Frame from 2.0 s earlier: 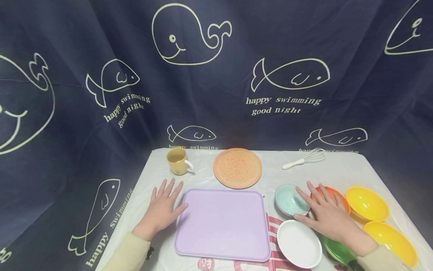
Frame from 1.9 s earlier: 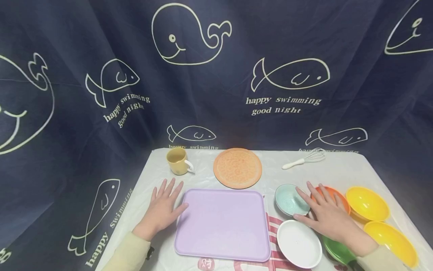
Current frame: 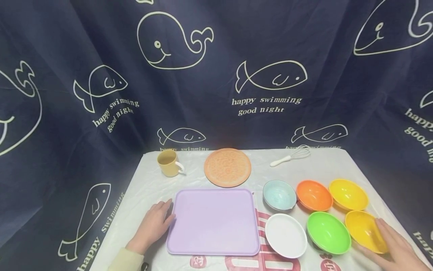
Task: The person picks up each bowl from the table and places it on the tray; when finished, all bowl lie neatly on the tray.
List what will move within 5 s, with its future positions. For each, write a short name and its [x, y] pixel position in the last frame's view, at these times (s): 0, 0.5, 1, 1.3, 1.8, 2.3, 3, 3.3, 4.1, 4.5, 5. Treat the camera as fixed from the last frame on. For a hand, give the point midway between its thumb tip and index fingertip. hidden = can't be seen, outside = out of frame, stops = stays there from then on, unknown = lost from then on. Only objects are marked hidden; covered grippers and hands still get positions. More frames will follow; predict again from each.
yellow bowl: [367, 231] [368, 232] [366, 231] [366, 231] [367, 231] [368, 230] [335, 201] [291, 187] [204, 189] [186, 193] [182, 193]
right hand: [375, 232] [381, 236] [378, 234] [378, 236] [378, 235] [380, 231] [345, 199] [299, 187] [210, 190] [192, 194] [187, 195]

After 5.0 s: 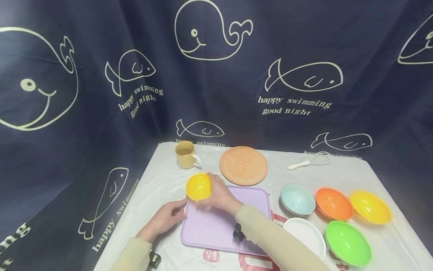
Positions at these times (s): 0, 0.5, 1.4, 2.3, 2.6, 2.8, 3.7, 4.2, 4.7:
yellow bowl: [371, 207] [371, 207] [371, 207] [371, 207] [373, 205] [373, 205] [378, 206] [384, 201] [356, 193]
right hand: [205, 189] [211, 187] [305, 180] [382, 203] [381, 204] [380, 204] [387, 204] [389, 199] [358, 192]

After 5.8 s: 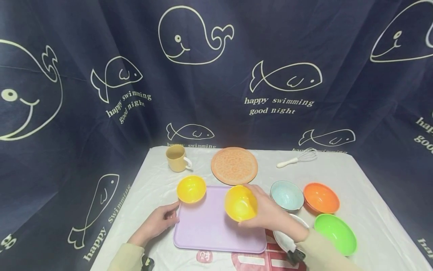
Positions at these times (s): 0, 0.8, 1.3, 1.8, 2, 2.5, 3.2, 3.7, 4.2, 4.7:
yellow bowl: [242, 203] [200, 226] [191, 231] [185, 232] stops
right hand: [244, 204] [202, 228] [194, 232] [189, 232] [187, 233] [188, 230] [236, 210] [292, 209] [333, 230] [338, 235]

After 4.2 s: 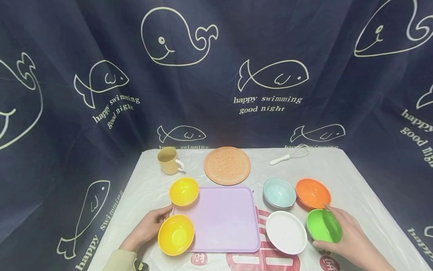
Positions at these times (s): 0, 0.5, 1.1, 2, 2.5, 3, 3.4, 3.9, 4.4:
green bowl: [326, 228] [326, 229] [326, 229] [319, 214] [272, 192] [235, 188] [218, 190] [213, 190] [213, 191]
right hand: [324, 225] [330, 230] [329, 230] [321, 215] [276, 192] [239, 189] [222, 191] [216, 191] [217, 190]

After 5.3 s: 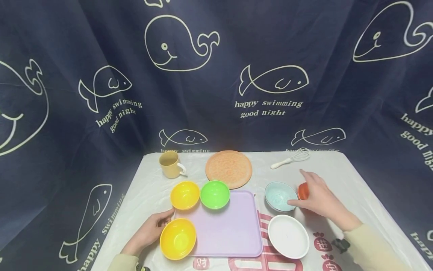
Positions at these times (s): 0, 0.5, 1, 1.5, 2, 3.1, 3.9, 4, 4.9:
orange bowl: [311, 195] [314, 196] [313, 196] [313, 196] [308, 190] [226, 226] [213, 233] stops
right hand: [298, 187] [320, 197] [320, 197] [321, 197] [312, 192] [229, 228] [216, 233] [216, 233] [252, 222]

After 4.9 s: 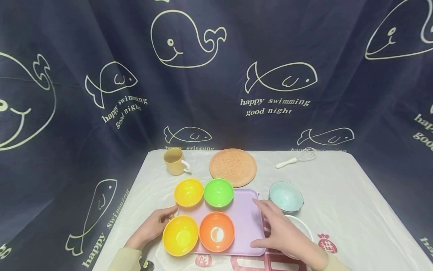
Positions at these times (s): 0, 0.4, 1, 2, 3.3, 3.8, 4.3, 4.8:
white bowl: [293, 234] [293, 234] [291, 237] [268, 230] [254, 231] stops
right hand: [256, 222] [288, 229] [293, 238] [270, 231] [255, 233] [276, 209] [294, 197] [288, 197]

